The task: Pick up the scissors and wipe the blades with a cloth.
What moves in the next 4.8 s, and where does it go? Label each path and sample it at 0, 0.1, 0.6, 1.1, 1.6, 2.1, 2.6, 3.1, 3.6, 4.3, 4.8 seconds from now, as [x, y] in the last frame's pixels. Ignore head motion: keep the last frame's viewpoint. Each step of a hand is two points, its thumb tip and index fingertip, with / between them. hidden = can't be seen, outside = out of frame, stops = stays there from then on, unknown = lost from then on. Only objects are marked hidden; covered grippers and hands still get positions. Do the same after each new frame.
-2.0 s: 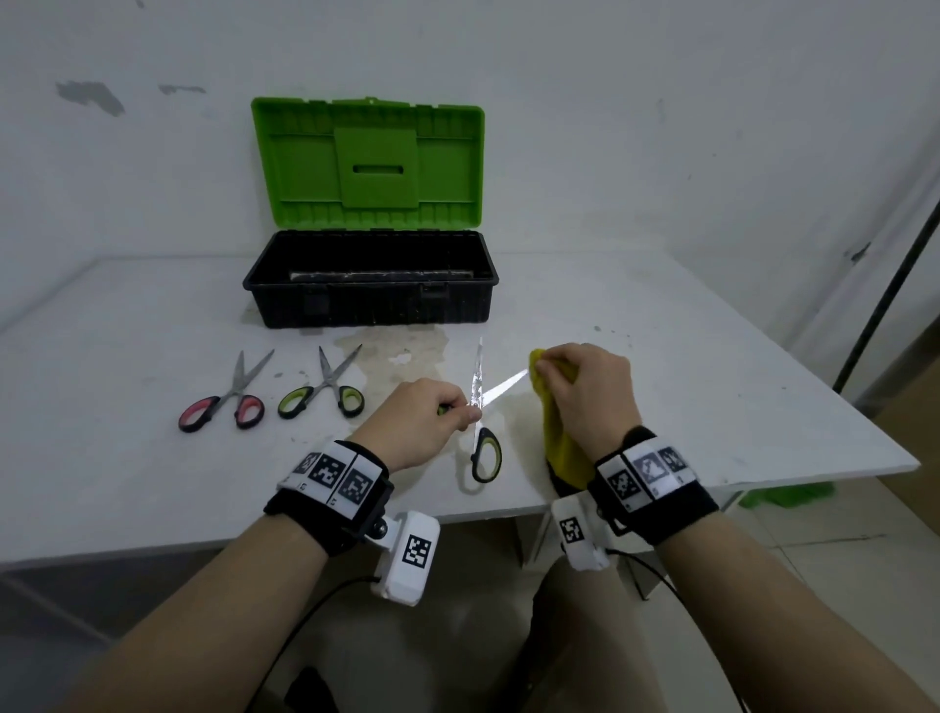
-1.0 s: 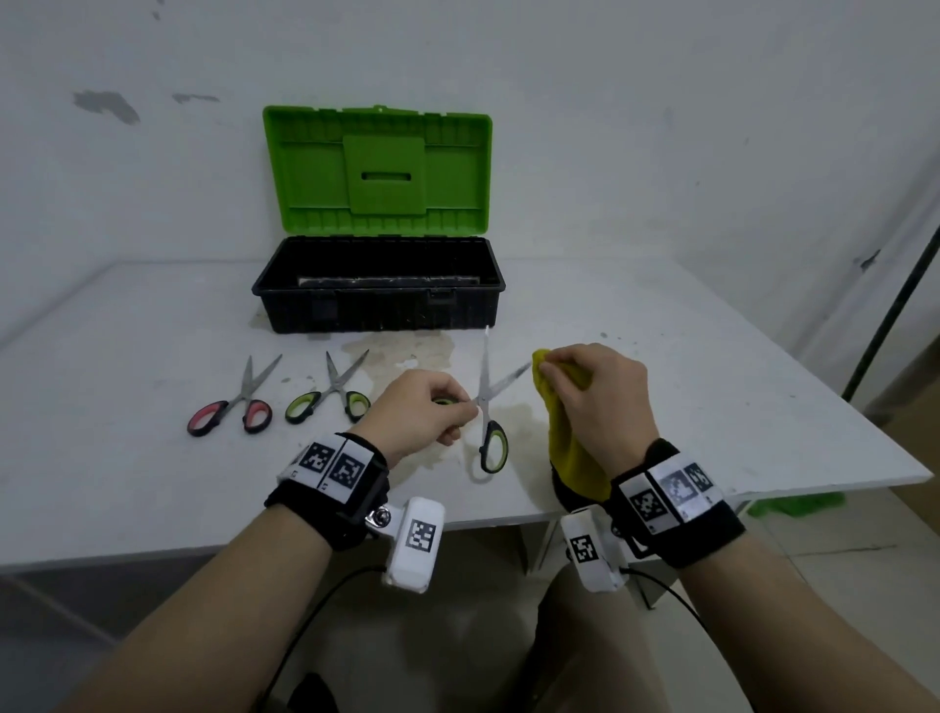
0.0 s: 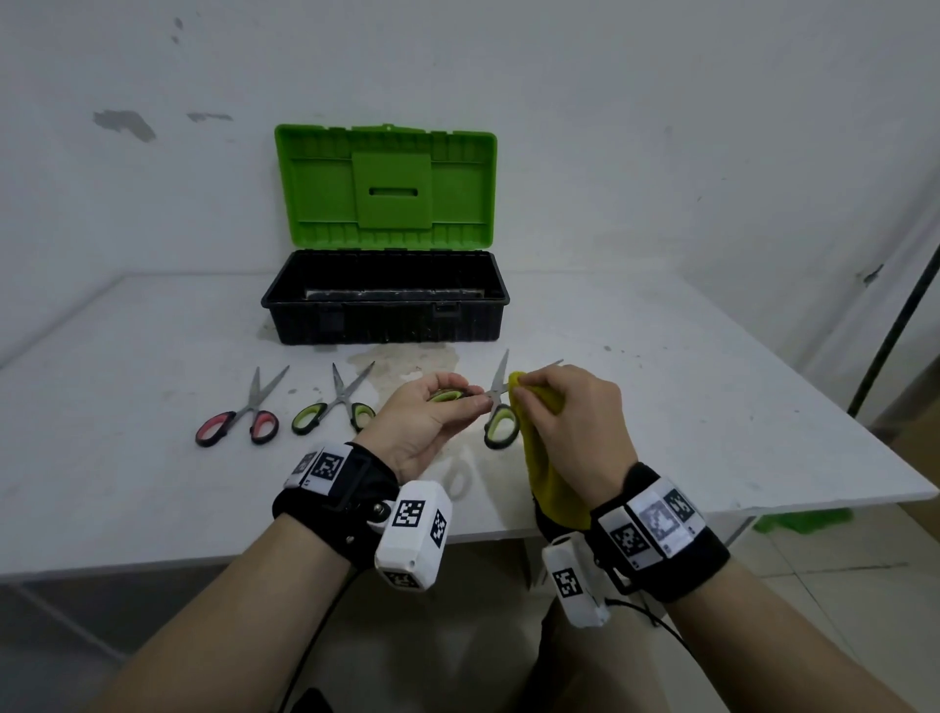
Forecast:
green and black handled scissors: [496, 393] [496, 392] [487, 398] [483, 399] [471, 409] [470, 408] [473, 415] [477, 426] stops
yellow cloth with black edge: [543, 463] [543, 464] [536, 467] [535, 471] [526, 476] [512, 480] [575, 451] [556, 466] [525, 480] [557, 474] [527, 484]
left hand: [483, 406]/[470, 383] [482, 400]/[469, 380] [469, 367]/[478, 377] [458, 364]/[469, 377] [417, 351]/[438, 371] [427, 355]/[442, 376] [425, 362]/[442, 382] [429, 370]/[447, 384] [432, 368]/[450, 389] [421, 365]/[439, 385] [423, 375]/[442, 393]
right hand: [519, 386]/[519, 382] [519, 385]/[519, 382] [513, 394]/[513, 392] [510, 401]/[508, 398] [496, 409]/[495, 406] [483, 413]/[481, 405] [566, 378]/[562, 378] [541, 393]/[534, 394] [504, 405]/[502, 412] [540, 393]/[534, 400] [507, 403]/[504, 410]

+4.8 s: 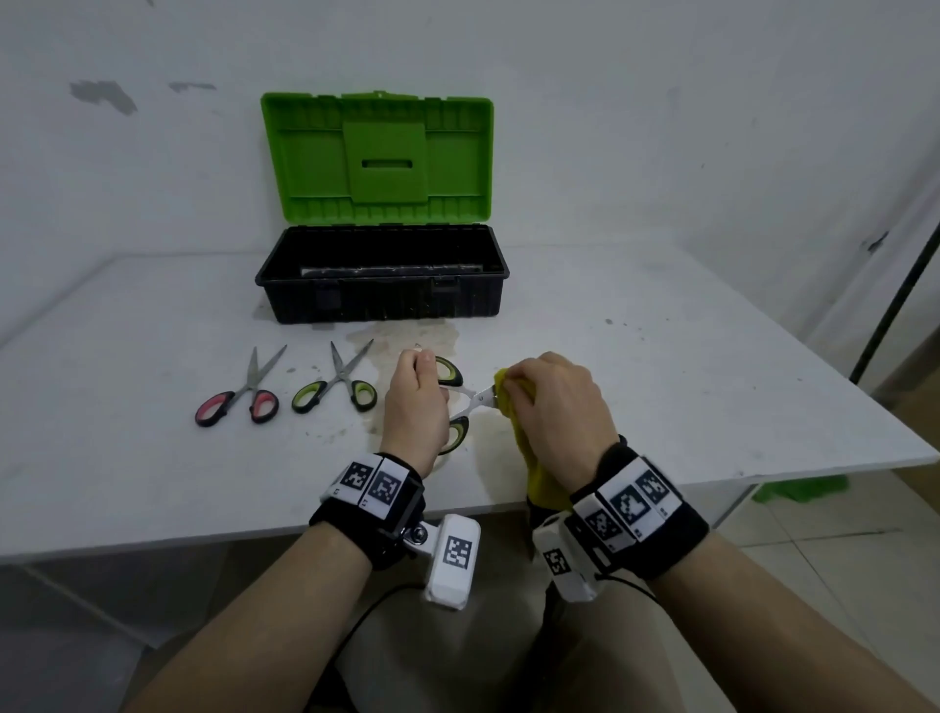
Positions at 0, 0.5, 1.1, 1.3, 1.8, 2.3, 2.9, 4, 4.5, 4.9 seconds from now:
green and black handled scissors: [476, 398] [467, 391] [466, 390] [478, 399] [467, 384] [470, 388] [463, 398] [465, 392] [477, 383] [465, 359]
yellow cloth with black edge: [530, 456] [515, 458] [509, 462] [539, 442] [509, 479] [536, 449] [508, 460] [512, 455] [526, 461] [591, 439]
left hand: [423, 349]/[443, 368] [417, 338]/[435, 361] [437, 343]/[452, 368] [426, 349]/[443, 370] [406, 340]/[429, 360] [413, 343]/[430, 364] [436, 352]/[448, 381] [430, 343]/[448, 370] [425, 339]/[448, 364] [397, 328]/[422, 350]
right hand: [509, 375]/[506, 383] [484, 385]/[482, 390] [477, 384]/[476, 390] [514, 363]/[515, 368] [477, 409]/[476, 412] [514, 369]/[509, 372] [472, 384]/[479, 386] [484, 373]/[490, 381] [501, 388]/[502, 393] [573, 370]/[577, 375]

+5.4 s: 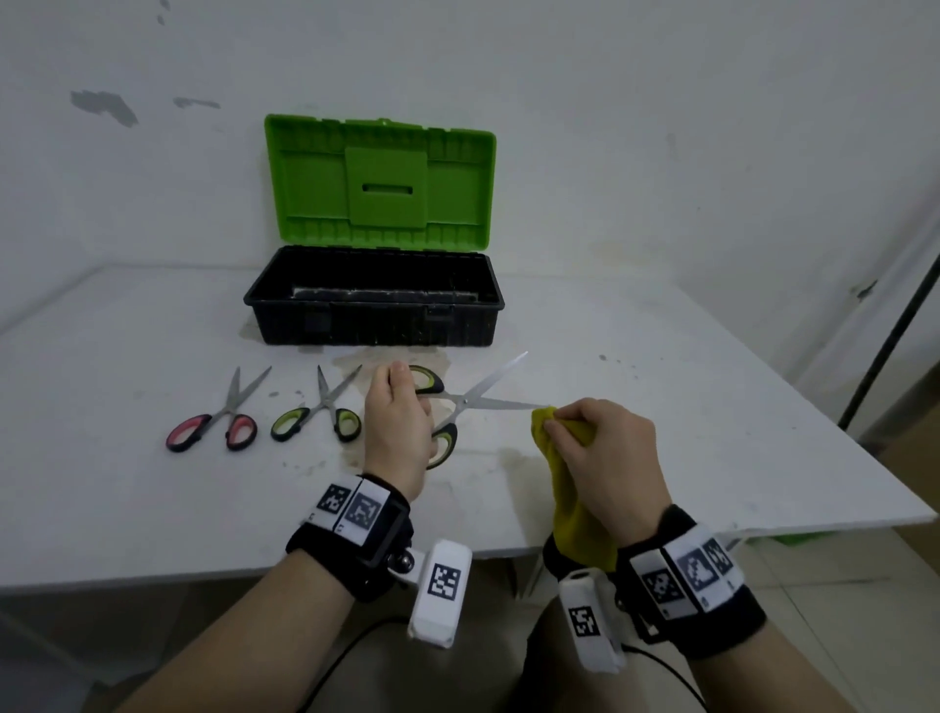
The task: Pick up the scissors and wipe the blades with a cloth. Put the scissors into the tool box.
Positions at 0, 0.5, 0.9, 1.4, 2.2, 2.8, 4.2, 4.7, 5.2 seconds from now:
green and black handled scissors: [463, 401] [467, 393] [477, 393] [483, 381] [498, 363] [481, 327] hidden hidden hidden
yellow cloth with black edge: [570, 500] [586, 494] [591, 450] [583, 437] [600, 399] [600, 399] [600, 399] [600, 399] [576, 428]
left hand: [396, 361]/[419, 380] [402, 355]/[424, 379] [415, 357]/[438, 377] [419, 354]/[445, 365] [464, 399]/[464, 397] [471, 366]/[464, 363] [258, 289]/[275, 302] [310, 366]/[298, 354] [308, 423]/[294, 422]
right hand: [551, 418]/[554, 421] [575, 410]/[576, 412] [589, 376]/[590, 375] [568, 386]/[575, 384] [507, 381]/[503, 393] [475, 353]/[486, 371] [414, 295]/[426, 293] [475, 340]/[486, 350] [560, 412]/[600, 403]

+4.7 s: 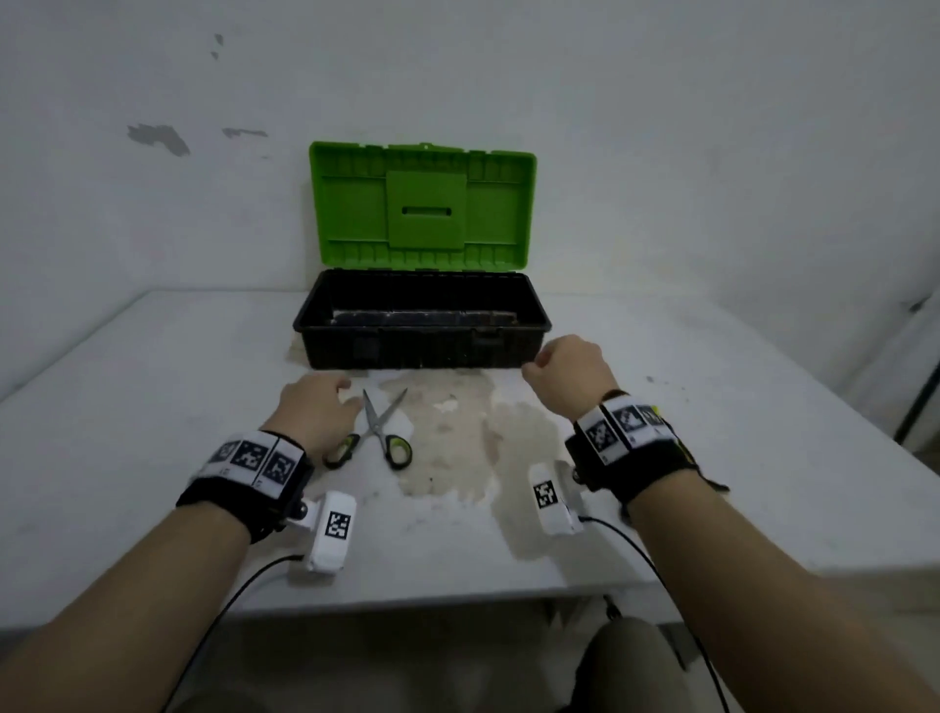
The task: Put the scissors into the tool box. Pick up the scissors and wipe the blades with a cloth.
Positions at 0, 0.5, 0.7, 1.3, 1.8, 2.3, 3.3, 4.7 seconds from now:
green and black handled scissors: [376, 428] [375, 429] [378, 431] [460, 435] [471, 453] [478, 453] [502, 449] [510, 453]
yellow cloth with black edge: [658, 420] [634, 457] [630, 468] [565, 492] [583, 512] [574, 528] [568, 497] [547, 537]
left hand: [360, 392]/[346, 379] [360, 450]/[344, 450] [356, 441]/[349, 451] [457, 443]/[458, 455] [487, 469]/[471, 479] [479, 452]/[477, 475] [507, 452]/[498, 475] [520, 458]/[504, 475]
right hand: [529, 366]/[539, 376] [616, 440]/[656, 429] [623, 435]/[643, 443] [571, 412]/[562, 403] [576, 429]/[567, 428] [566, 448]/[558, 439] [555, 435]/[548, 413] [528, 472]/[526, 444]

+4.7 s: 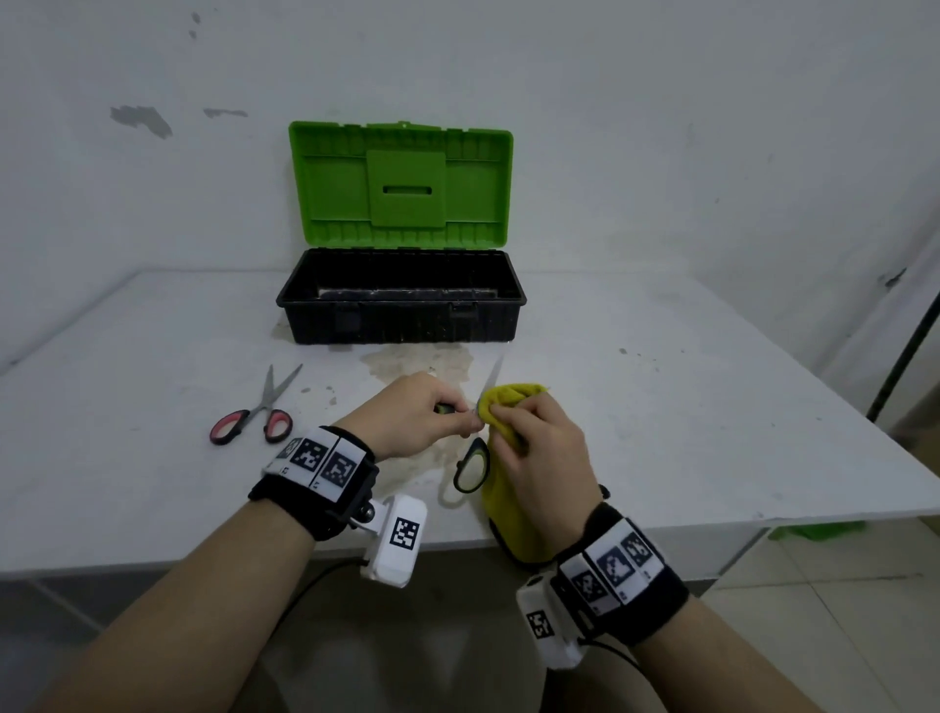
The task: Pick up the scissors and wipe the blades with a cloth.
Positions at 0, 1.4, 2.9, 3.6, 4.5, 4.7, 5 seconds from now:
yellow cloth with black edge: [505, 485] [562, 463] [503, 466] [549, 446] [518, 459] [545, 446] [510, 466]
left hand: [485, 418]/[471, 434] [460, 411]/[457, 406] [436, 357]/[440, 375] [424, 355]/[434, 375] [431, 361]/[440, 383] [425, 357]/[434, 377] [438, 359]/[444, 381]
right hand: [492, 430]/[491, 404] [568, 386]/[567, 380] [510, 398]/[507, 366] [549, 373]/[545, 367] [517, 398]/[512, 391] [544, 380]/[540, 373] [508, 406]/[503, 398]

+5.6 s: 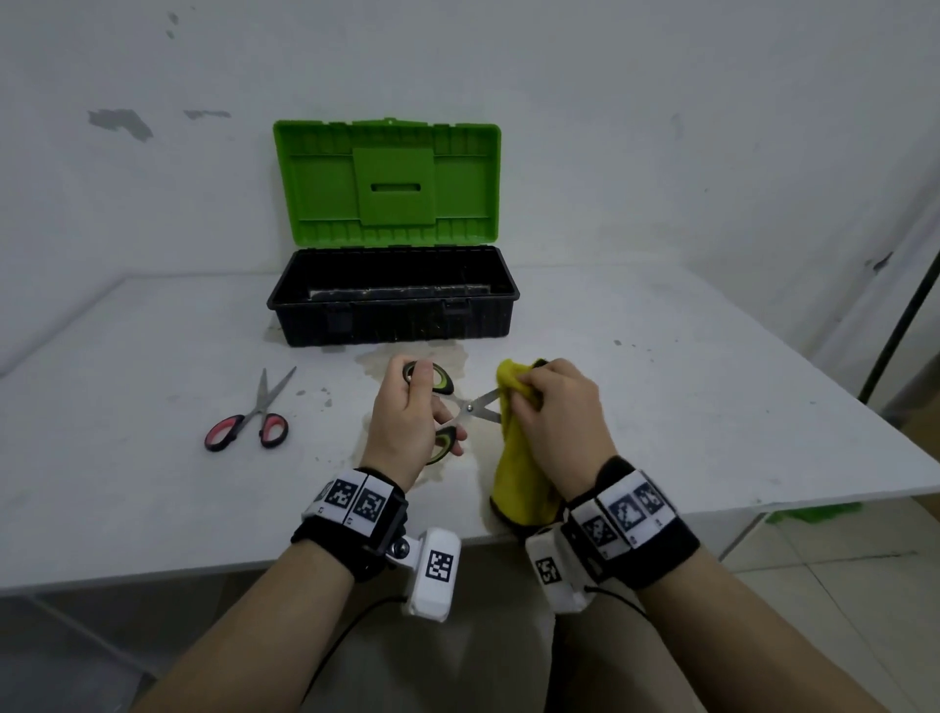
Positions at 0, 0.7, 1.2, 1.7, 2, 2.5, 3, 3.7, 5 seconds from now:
green and black handled scissors: [468, 407] [464, 407] [469, 419] [465, 417] [475, 419] [475, 421] [454, 414] [456, 418] [467, 378]
yellow cloth with black edge: [519, 453] [556, 443] [518, 456] [502, 470] [502, 477] [498, 477] [492, 498] [490, 483] [536, 433]
left hand: [425, 358]/[434, 379] [419, 359]/[428, 379] [435, 360]/[445, 377] [430, 364]/[444, 383] [441, 365]/[448, 386] [436, 367]/[448, 386] [430, 368]/[442, 392] [421, 362]/[437, 389] [444, 377]/[442, 391]
right hand: [515, 392]/[511, 388] [548, 368]/[551, 362] [495, 385]/[492, 378] [483, 407]/[481, 399] [485, 397]/[487, 402] [485, 394]/[483, 401] [455, 428]/[457, 442] [470, 404]/[472, 416] [535, 355]/[532, 343]

